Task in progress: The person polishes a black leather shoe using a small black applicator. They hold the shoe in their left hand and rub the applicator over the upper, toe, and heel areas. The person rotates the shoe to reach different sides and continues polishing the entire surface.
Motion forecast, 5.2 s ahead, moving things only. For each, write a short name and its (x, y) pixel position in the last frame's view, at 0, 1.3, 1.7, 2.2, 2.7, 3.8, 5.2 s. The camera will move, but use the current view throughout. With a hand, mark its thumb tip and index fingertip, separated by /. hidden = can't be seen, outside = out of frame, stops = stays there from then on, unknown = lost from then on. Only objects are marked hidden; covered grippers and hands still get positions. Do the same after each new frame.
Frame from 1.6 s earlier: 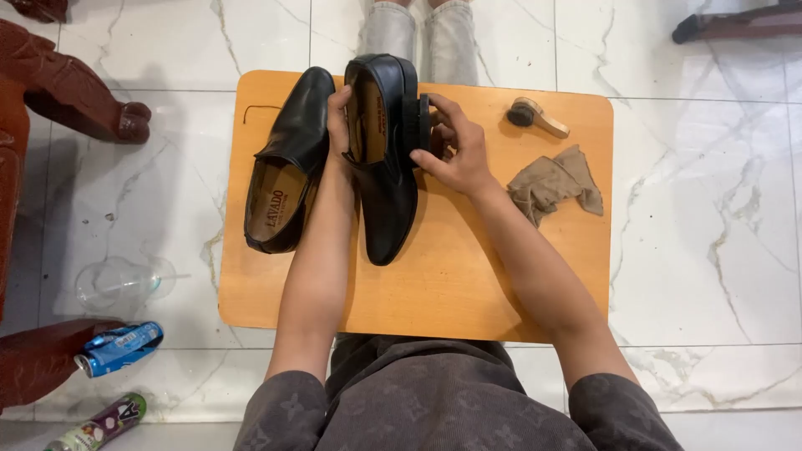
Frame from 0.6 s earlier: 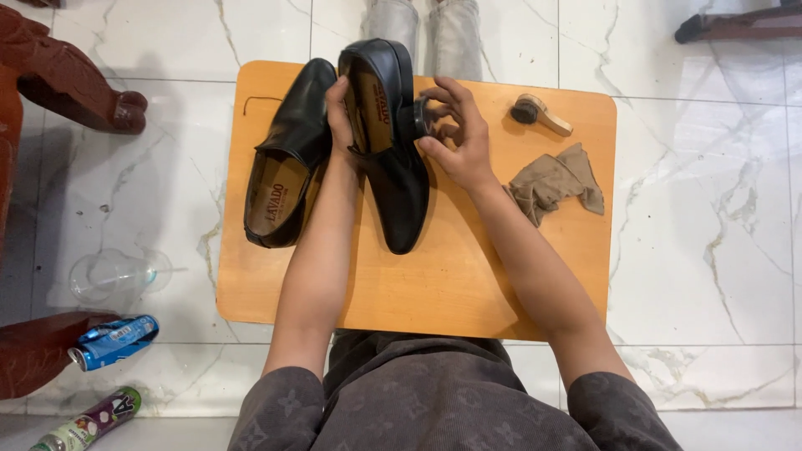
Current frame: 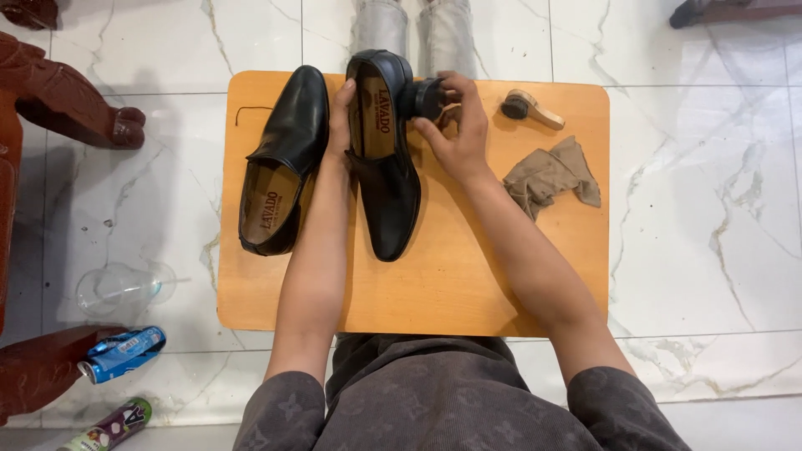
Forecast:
black leather loafer: (383, 153) (381, 148) (387, 150) (387, 148) (380, 152) (393, 173) (410, 192)
small black polish applicator: (425, 99) (410, 118) (412, 110) (410, 109) (410, 117) (436, 91) (450, 106)
left hand: (348, 85)/(376, 80) (337, 87)/(370, 77) (355, 88)/(383, 81) (349, 87)/(373, 80) (340, 89)/(368, 80) (353, 91)/(396, 73) (412, 126)/(418, 108)
right hand: (415, 120)/(440, 85) (414, 134)/(418, 96) (420, 126)/(426, 94) (419, 121)/(422, 98) (411, 133)/(417, 106) (444, 99)/(443, 68) (461, 96)/(455, 86)

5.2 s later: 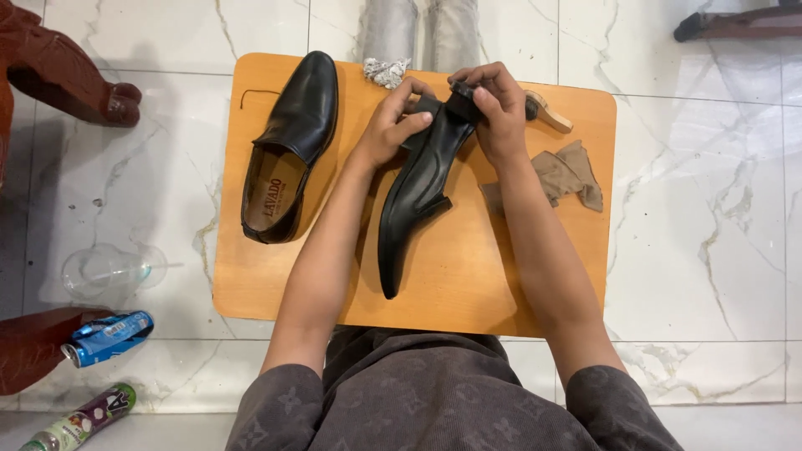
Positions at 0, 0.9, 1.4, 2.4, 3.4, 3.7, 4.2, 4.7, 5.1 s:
black leather loafer: (417, 188) (414, 198) (405, 187) (398, 172) stops
small black polish applicator: (465, 103) (455, 113) (459, 100) (458, 84) (465, 87) (464, 87) (481, 90) (468, 96) (474, 100)
left hand: (424, 120)/(431, 102) (433, 139)/(418, 118) (412, 124)/(424, 103) (390, 98)/(406, 79) (409, 109)/(423, 88) (402, 107)/(419, 83) stops
right hand: (478, 93)/(471, 83) (481, 101)/(466, 90) (482, 98)/(480, 85) (473, 95)/(467, 84) (474, 112)/(465, 73) (471, 107)/(457, 60) (476, 123)/(474, 63) (490, 94)/(466, 66) (500, 95)/(468, 73)

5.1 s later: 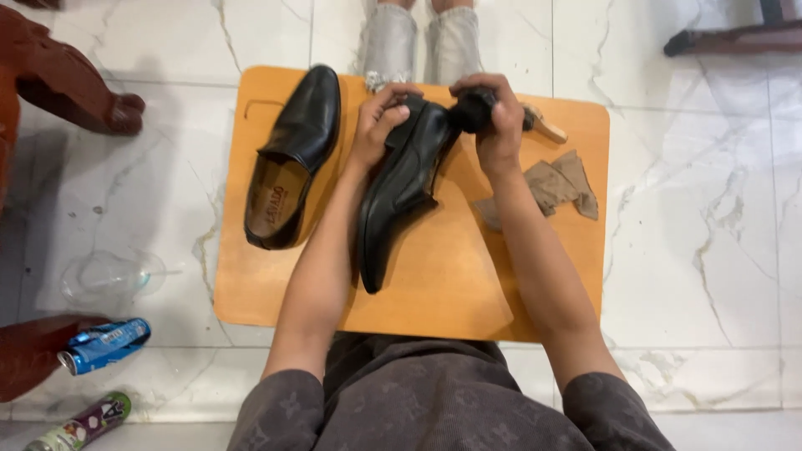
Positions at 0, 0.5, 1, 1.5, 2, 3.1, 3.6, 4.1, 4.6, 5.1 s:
small black polish applicator: (472, 110) (469, 112) (465, 115) (466, 115) (468, 114) (470, 119) (468, 119) stops
right hand: (497, 105)/(466, 85) (492, 104)/(464, 81) (482, 105)/(452, 92) (485, 111)/(461, 87) (487, 117)/(460, 84) (497, 103)/(455, 95) (494, 100)/(457, 94) (495, 106)/(460, 99) (496, 113)/(460, 106) (481, 109)/(455, 105)

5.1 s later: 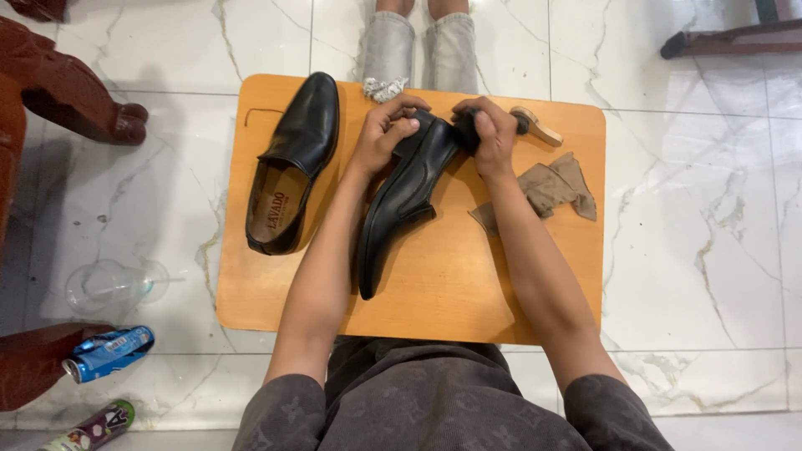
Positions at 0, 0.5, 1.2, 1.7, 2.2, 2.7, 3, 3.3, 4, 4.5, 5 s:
black leather loafer: (403, 195) (403, 197) (403, 201) (403, 202) (401, 203) (403, 203) (405, 204) (406, 203) (416, 180) (394, 147) (445, 124)
left hand: (416, 122)/(426, 106) (423, 125)/(432, 110) (427, 130)/(435, 115) (427, 132)/(436, 119) (426, 132)/(435, 115) (426, 133)/(437, 115) (418, 140)/(432, 118) (418, 169)/(437, 115) (427, 116)/(438, 108) (404, 108)/(427, 102) (402, 116)/(425, 99)
right hand: (479, 114)/(453, 111) (492, 119)/(458, 110) (477, 117)/(451, 111) (472, 115)/(449, 113) (470, 116)/(446, 113) (474, 118)/(450, 114) (484, 116)/(452, 110) (476, 118)/(451, 111) (469, 120)/(448, 113) (450, 140)/(447, 116) (454, 128)/(451, 126)

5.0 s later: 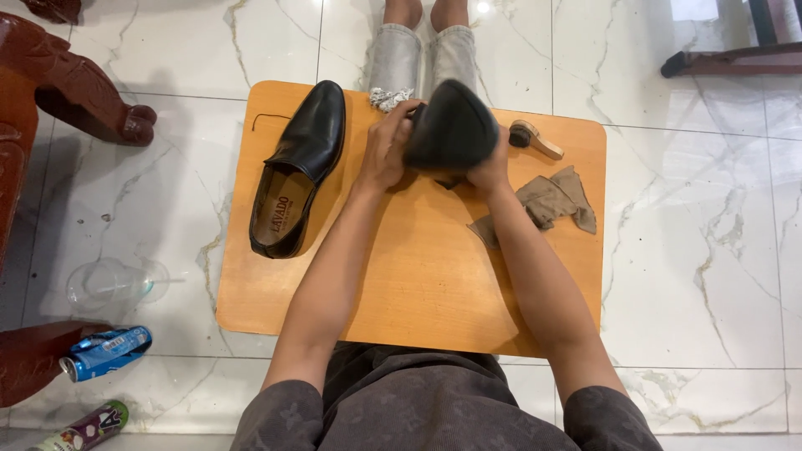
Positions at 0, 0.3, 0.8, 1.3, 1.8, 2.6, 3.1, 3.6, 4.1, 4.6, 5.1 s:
black leather loafer: (449, 132) (392, 91) (441, 148) (433, 136) stops
left hand: (406, 124)/(429, 107) (366, 119)/(390, 126) (399, 121)/(417, 126) (390, 109)/(410, 130) (389, 106)/(411, 130) (390, 104)/(410, 132) (389, 106)/(414, 129) (389, 109)/(415, 129) (389, 108)/(415, 129) (388, 108)/(413, 127) (383, 111)/(412, 127)
right hand: (457, 136)/(454, 133) (493, 131)/(454, 119) (497, 118)/(457, 118) (491, 123)/(455, 121) (485, 126)/(454, 121) (474, 123)/(455, 138) (469, 124)/(449, 132) (472, 122)/(453, 135) stops

